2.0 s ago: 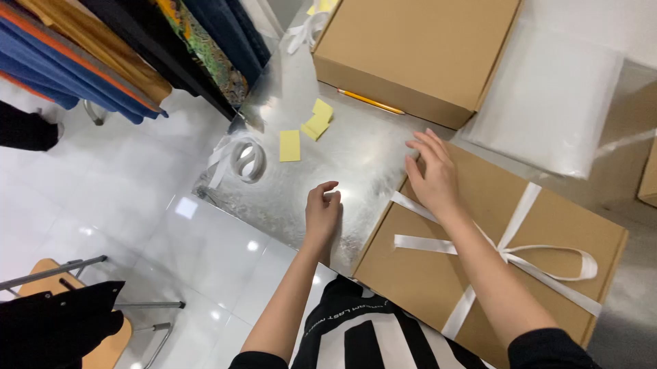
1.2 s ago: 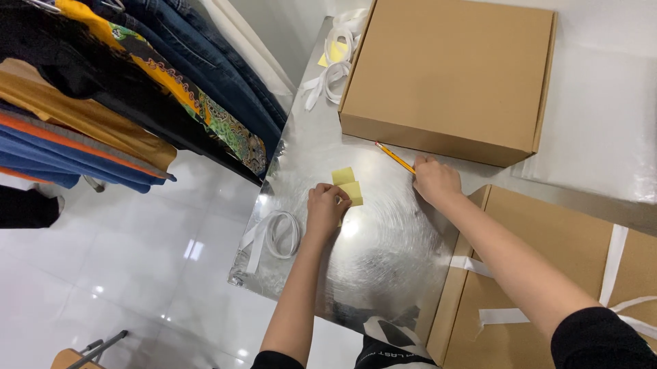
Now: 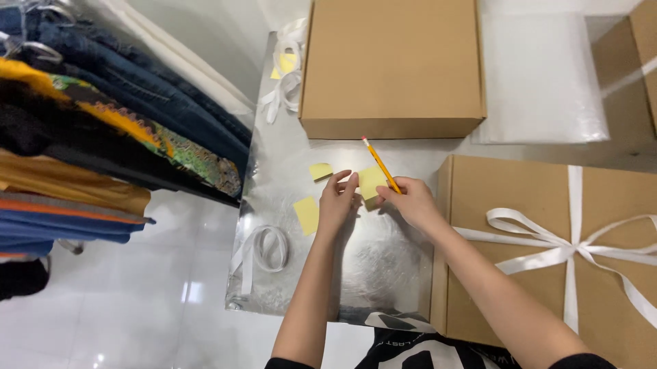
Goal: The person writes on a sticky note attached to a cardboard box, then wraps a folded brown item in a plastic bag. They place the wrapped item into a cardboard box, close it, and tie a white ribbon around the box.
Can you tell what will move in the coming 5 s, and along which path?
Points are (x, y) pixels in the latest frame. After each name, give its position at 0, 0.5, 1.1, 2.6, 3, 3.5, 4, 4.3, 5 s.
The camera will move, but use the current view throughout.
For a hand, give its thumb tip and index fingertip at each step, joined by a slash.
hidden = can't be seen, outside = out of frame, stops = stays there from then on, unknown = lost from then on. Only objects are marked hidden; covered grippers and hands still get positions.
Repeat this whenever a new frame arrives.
yellow pencil: (382, 167) (562, 187) outside outside outside outside outside outside outside
yellow sticky note: (372, 183) (533, 204) (650, 179) (619, 191) stops
left hand: (356, 174)/(350, 174) (508, 200)/(501, 187) (594, 191)/(599, 170) (587, 196)/(576, 156) (586, 198)/(572, 158) stops
right hand: (377, 190)/(379, 197) (518, 213)/(524, 208) (638, 192)/(644, 189) (615, 159)/(622, 175) (611, 168)/(611, 182) (616, 166)/(617, 181) (618, 166)/(617, 181) (622, 166)/(621, 181) (626, 166)/(620, 182)

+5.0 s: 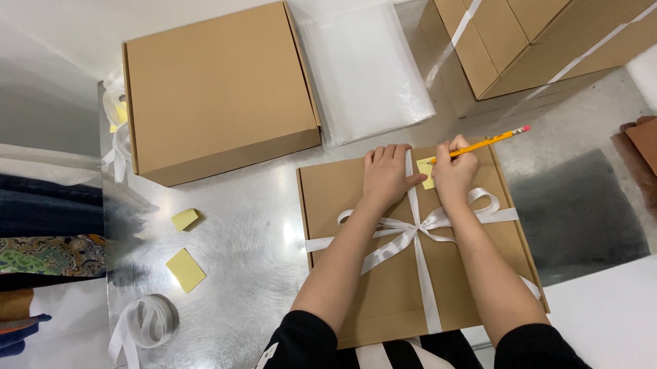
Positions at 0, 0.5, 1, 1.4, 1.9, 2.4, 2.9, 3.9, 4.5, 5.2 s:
yellow pencil: (479, 145) (492, 152) (489, 149) (493, 150) (494, 150) (498, 155) (500, 154) (481, 146) (482, 145) (513, 149)
right hand: (444, 142)/(443, 158) (455, 141)/(453, 156) (454, 145)/(452, 157) (457, 145)/(455, 157) (458, 149)/(458, 158) (463, 149)/(460, 159) (465, 149)/(462, 157) (448, 145)/(450, 164) (450, 145)/(451, 164) (478, 132)/(473, 150)

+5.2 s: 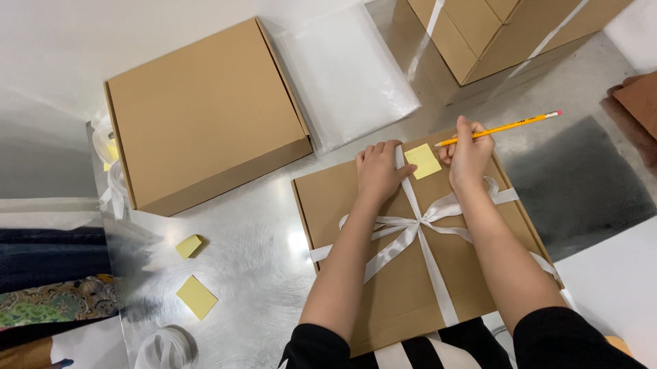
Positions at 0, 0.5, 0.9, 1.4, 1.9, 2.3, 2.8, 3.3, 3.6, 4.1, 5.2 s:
yellow pencil: (499, 129) (487, 137) (488, 139) (480, 133) (490, 144) (481, 139) (501, 144) (488, 137) (491, 142) (477, 136) (479, 133)
right hand: (462, 118)/(460, 135) (437, 122)/(439, 123) (441, 125)/(444, 131) (437, 129)/(438, 141) (440, 127)/(447, 142) (441, 134)/(441, 148) (456, 117)/(459, 130) (439, 126)/(446, 140) (446, 129)/(448, 143) (435, 135)/(437, 147) (439, 138)/(442, 147)

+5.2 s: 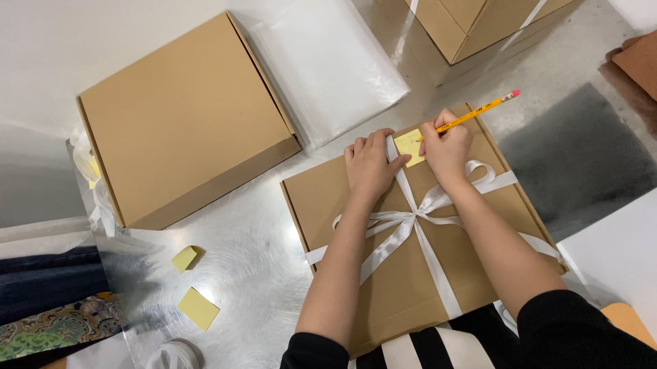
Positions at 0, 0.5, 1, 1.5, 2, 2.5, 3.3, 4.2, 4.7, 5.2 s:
yellow pencil: (469, 116) (471, 117) (474, 115) (442, 192) (438, 206) (437, 201) (445, 204) (446, 205) (450, 202) (350, 166)
left hand: (406, 160)/(391, 135) (406, 160)/(391, 136) (407, 160)/(391, 135) (408, 161)/(390, 137) (381, 150)/(382, 130) (411, 177)/(385, 167) (404, 162)/(391, 163) (402, 160)/(391, 154) (400, 175)/(398, 150) (360, 174)/(342, 143)
right hand: (428, 125)/(431, 134) (431, 126)/(434, 135) (432, 124)/(437, 132) (422, 160)/(412, 158) (418, 176)/(411, 175) (421, 172)/(415, 170) (426, 173)/(418, 171) (422, 176)/(414, 176) (424, 172)/(415, 174) (365, 163)/(366, 105)

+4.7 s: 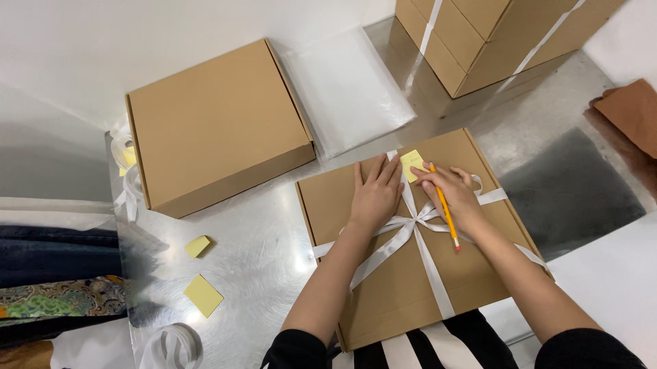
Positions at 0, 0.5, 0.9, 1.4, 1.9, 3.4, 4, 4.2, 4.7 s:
yellow pencil: (445, 207) (363, 163) (237, 197) (216, 201) (199, 200) stops
cardboard box tied with white ribbon: (415, 234) (415, 234) (415, 234) (415, 234) (415, 234) (416, 224) (419, 220) (421, 233) (453, 6)
left hand: (402, 185)/(401, 164) (368, 176)/(355, 148) (230, 195)/(240, 199) (217, 201)/(219, 205) (226, 211)/(223, 208) (305, 239)/(305, 225) (312, 234)/(320, 219) (324, 235)/(325, 226) (312, 39)/(317, 53)
right hand: (424, 182)/(416, 185) (373, 169)/(378, 119) (297, 176)/(296, 145) (299, 173)/(298, 155) (302, 174)/(299, 158) (532, 244)/(516, 236) (539, 235)/(525, 225) (534, 236)/(525, 230) outside

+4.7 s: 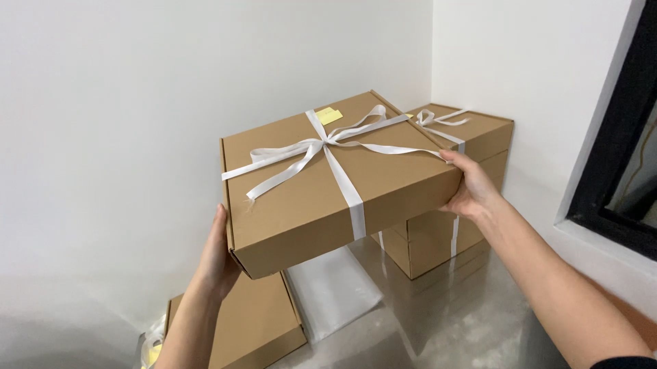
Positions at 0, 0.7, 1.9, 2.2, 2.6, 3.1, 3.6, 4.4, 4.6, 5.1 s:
cardboard box tied with white ribbon: (334, 172) (437, 42) (436, 51) (436, 51) hidden hidden hidden hidden hidden hidden
clear plastic bag: (331, 290) (331, 290) (331, 290) (331, 290) (331, 290) (254, 210) (260, 222) (450, 350) (490, 368) outside
left hand: (219, 194)/(237, 200) (418, 29)/(371, 43) (390, 105)/(360, 93) (337, 252)/(329, 246) (276, 338)/(278, 330) (265, 345)/(270, 338) (262, 346)/(265, 337) outside outside (403, 317)/(408, 314)
right hand: (442, 151)/(438, 165) (533, 21)/(516, 44) (463, 137)/(473, 99) (411, 219)/(417, 191) (333, 269)/(338, 255) (334, 237)/(339, 236) (339, 265)/(337, 262) (494, 342)/(485, 336) (508, 341)/(500, 323) outside

